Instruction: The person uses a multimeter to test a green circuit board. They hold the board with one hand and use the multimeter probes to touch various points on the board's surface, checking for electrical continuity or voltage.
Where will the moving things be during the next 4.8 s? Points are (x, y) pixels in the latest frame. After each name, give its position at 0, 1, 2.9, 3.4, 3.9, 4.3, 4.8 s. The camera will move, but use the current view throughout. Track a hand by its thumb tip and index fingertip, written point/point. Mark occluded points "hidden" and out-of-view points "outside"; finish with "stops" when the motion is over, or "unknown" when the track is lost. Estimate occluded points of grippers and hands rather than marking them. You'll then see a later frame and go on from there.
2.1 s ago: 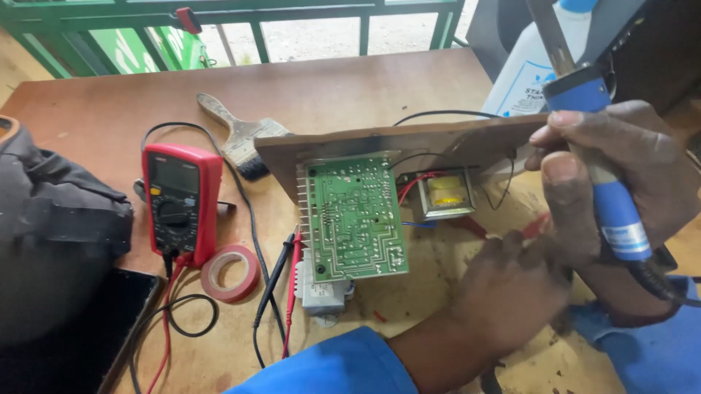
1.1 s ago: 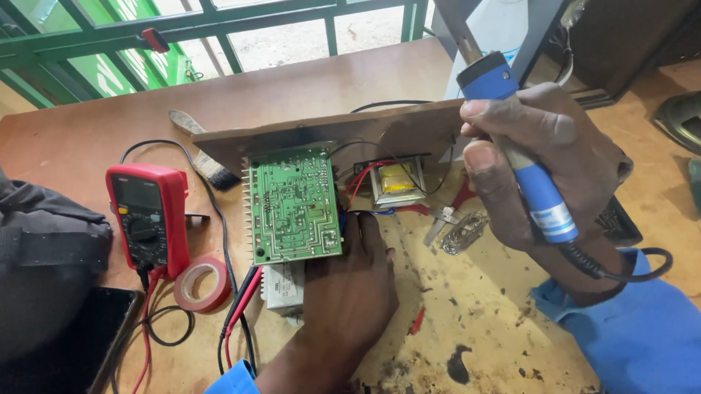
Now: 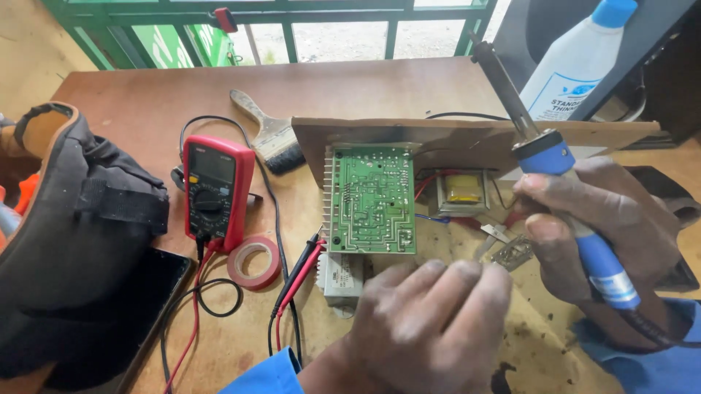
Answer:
blue soldering iron: (553, 181) (547, 185) outside hidden hidden hidden hidden
red multimeter probe: (303, 271) (303, 271) (303, 271) (303, 271) (303, 271) (303, 271) (316, 257)
black multimeter probe: (296, 271) (296, 271) (296, 271) (296, 271) (296, 271) (296, 271) (295, 253)
left hand: (493, 288)/(500, 277) (395, 251)/(311, 150) (402, 278)/(349, 204) (405, 284)/(411, 241) (335, 207)/(336, 198) (175, 231)/(162, 219) (259, 287)/(270, 282)
right hand: (537, 216)/(531, 178) (539, 247)/(535, 197) outside unknown

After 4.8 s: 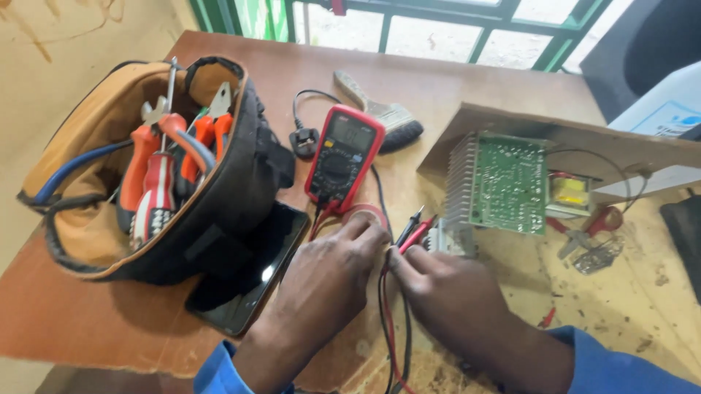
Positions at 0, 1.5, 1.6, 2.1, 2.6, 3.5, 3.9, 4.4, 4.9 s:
red digital multimeter: (343, 159) (343, 159) (343, 159) (343, 159) (343, 159) (358, 147) (365, 142) (352, 142) (353, 137)
red multimeter probe: (412, 240) (621, 193) (601, 188) (574, 193) (566, 213) (566, 209) (559, 200) (558, 204) (564, 201)
black multimeter probe: (404, 232) (463, 205) (463, 193) (468, 198) (470, 207) (371, 109) (352, 120) (339, 116) (335, 104)
left hand: (372, 256)/(381, 254) (496, 180)/(502, 158) (493, 178)/(495, 158) (501, 176)/(505, 164) (506, 182)/(512, 165) (397, 89)/(388, 71) (390, 142)/(362, 90) (379, 124)/(337, 85) (377, 103)/(327, 75)
right hand: (408, 282)/(394, 258) (593, 181)/(604, 164) (572, 185)/(578, 169) (543, 191)/(544, 183) (543, 206)/(539, 197) (540, 193)/(536, 184) (535, 193)/(543, 180) (530, 195)/(542, 182) (535, 188)/(537, 179)

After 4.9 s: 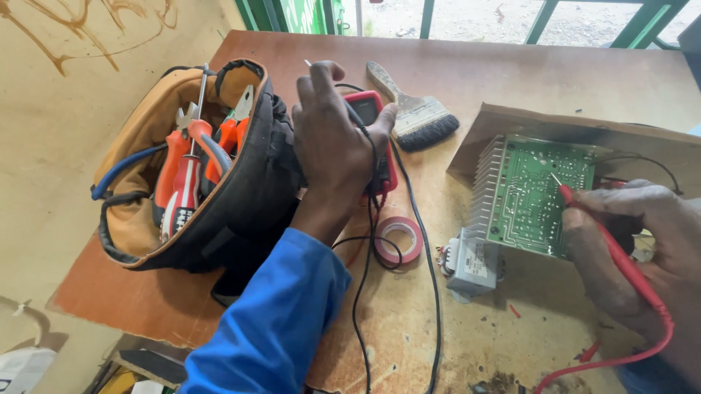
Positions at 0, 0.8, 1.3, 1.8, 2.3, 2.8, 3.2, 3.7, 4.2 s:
red multimeter probe: (602, 235) (603, 240) (621, 249) (626, 271) (663, 217) (669, 224) (659, 228) (659, 228) (653, 230)
black multimeter probe: (349, 112) hidden hidden (490, 279) (492, 231) stops
left hand: (398, 108)/(342, 80) (530, 204)/(543, 152) (546, 242)/(550, 211) (543, 241)/(547, 211) (534, 206)/(531, 183) (528, 205)/(540, 177) stops
right hand: (572, 213)/(577, 201) (570, 216)/(575, 201) (594, 244)/(603, 217) (589, 251)/(606, 228) (631, 206)/(642, 185) (629, 202)/(643, 191) (621, 205)/(632, 194) (617, 206)/(634, 195) (614, 207)/(628, 194)

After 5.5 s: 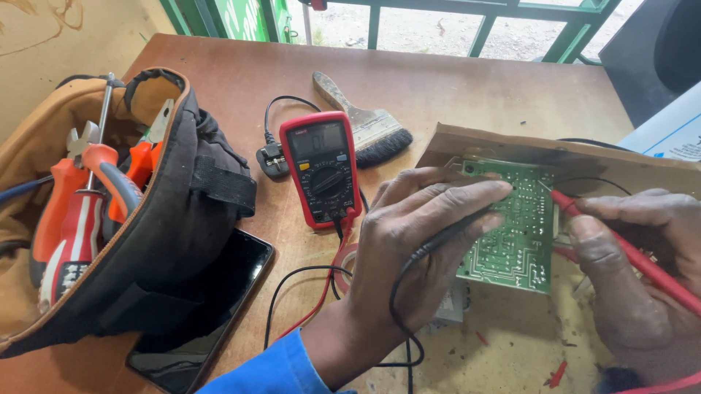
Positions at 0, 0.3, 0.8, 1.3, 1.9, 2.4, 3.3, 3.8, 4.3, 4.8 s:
red multimeter probe: (617, 243) (615, 242) (618, 252) (613, 252) (607, 254) (603, 250) (645, 251) (646, 255) (644, 255) (634, 258)
black multimeter probe: (455, 230) (463, 233) (465, 236) (463, 238) (464, 239) (464, 239) (460, 254) (465, 257) (458, 267) (458, 269)
left hand: (497, 221)/(509, 193) (503, 223)/(517, 188) (503, 226)/(515, 191) (503, 228)/(514, 191) (505, 227)/(515, 191) (505, 228)/(516, 190) (499, 224)/(498, 218) (505, 226)/(507, 220) (498, 233)/(499, 234) (502, 244)/(491, 236)
right hand: (586, 223)/(599, 205) (585, 224)/(602, 210) (583, 228)/(594, 211) (579, 230)/(590, 213) (573, 234)/(585, 216) (569, 233)/(583, 217) (615, 217)/(601, 204) (614, 223)/(596, 207) (610, 224)/(596, 210) (599, 228)/(592, 208)

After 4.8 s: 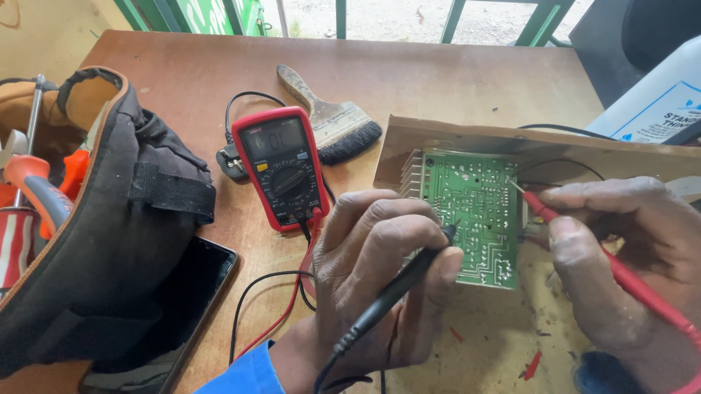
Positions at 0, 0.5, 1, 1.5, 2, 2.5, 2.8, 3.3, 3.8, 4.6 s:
red multimeter probe: (597, 252) (577, 242) (575, 256) (569, 260) (565, 267) (565, 268) (562, 273) (558, 270) (550, 262) (547, 262)
black multimeter probe: (403, 282) (371, 287) (405, 318) (403, 308) (401, 298) (401, 302) (402, 303) (404, 301) (402, 308) (404, 310)
left hand: (446, 253)/(439, 243) (421, 266)/(403, 250) (451, 294)/(441, 277) (447, 282)/(439, 268) (450, 263)/(445, 249) (450, 261)/(446, 251) stops
right hand: (562, 222)/(555, 200) (534, 248)/(529, 203) (534, 255)/(524, 228) (526, 257)/(518, 233) (517, 257)/(519, 230) (523, 255)/(525, 230) (522, 257)/(520, 237) (525, 251)/(522, 231) (516, 240)/(518, 224) (514, 246)/(517, 223)

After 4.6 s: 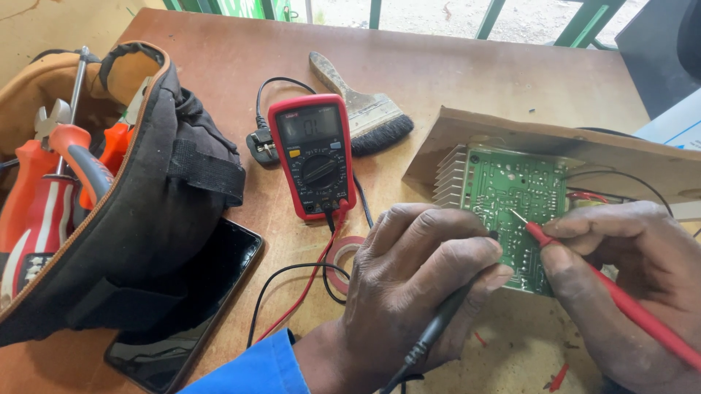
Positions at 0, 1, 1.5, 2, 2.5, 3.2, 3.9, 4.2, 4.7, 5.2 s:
red multimeter probe: (592, 274) (586, 280) (587, 275) (612, 262) (620, 250) (621, 248) (625, 248) (623, 265) (620, 271) (620, 270)
black multimeter probe: (447, 312) (438, 283) (438, 280) (431, 316) (449, 317) (451, 317) (461, 312) stops
left hand: (501, 263)/(492, 259) (491, 242)/(485, 234) (488, 240)/(483, 234) (493, 274)/(487, 265) (506, 281)/(491, 276) (506, 278)/(492, 272) (516, 272)/(513, 259) stops
right hand: (555, 254)/(561, 231) (543, 258)/(547, 232) (543, 257)/(548, 232) (566, 255)/(566, 228) (606, 227)/(571, 226) (603, 228)/(569, 229) (619, 222)/(586, 223) (601, 234)/(579, 228) (596, 247)/(580, 233) (599, 248)/(580, 233)

